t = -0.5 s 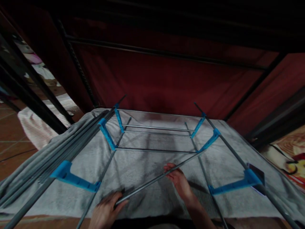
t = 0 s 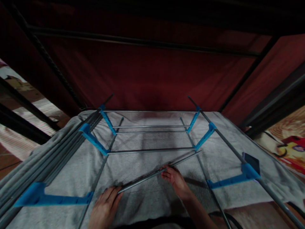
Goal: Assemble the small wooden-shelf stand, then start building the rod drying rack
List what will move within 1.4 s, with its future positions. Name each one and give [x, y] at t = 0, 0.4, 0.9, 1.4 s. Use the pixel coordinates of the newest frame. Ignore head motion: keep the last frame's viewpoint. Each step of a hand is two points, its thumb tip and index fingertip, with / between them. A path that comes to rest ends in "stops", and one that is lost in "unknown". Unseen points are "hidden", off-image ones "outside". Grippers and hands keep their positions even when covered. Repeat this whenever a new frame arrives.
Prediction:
grey metal rod: [151, 176] [147, 173] [147, 171] [147, 168]
left hand: [121, 196]/[121, 188] [124, 188]/[126, 181] [123, 182]/[125, 176] [123, 178]/[126, 172]

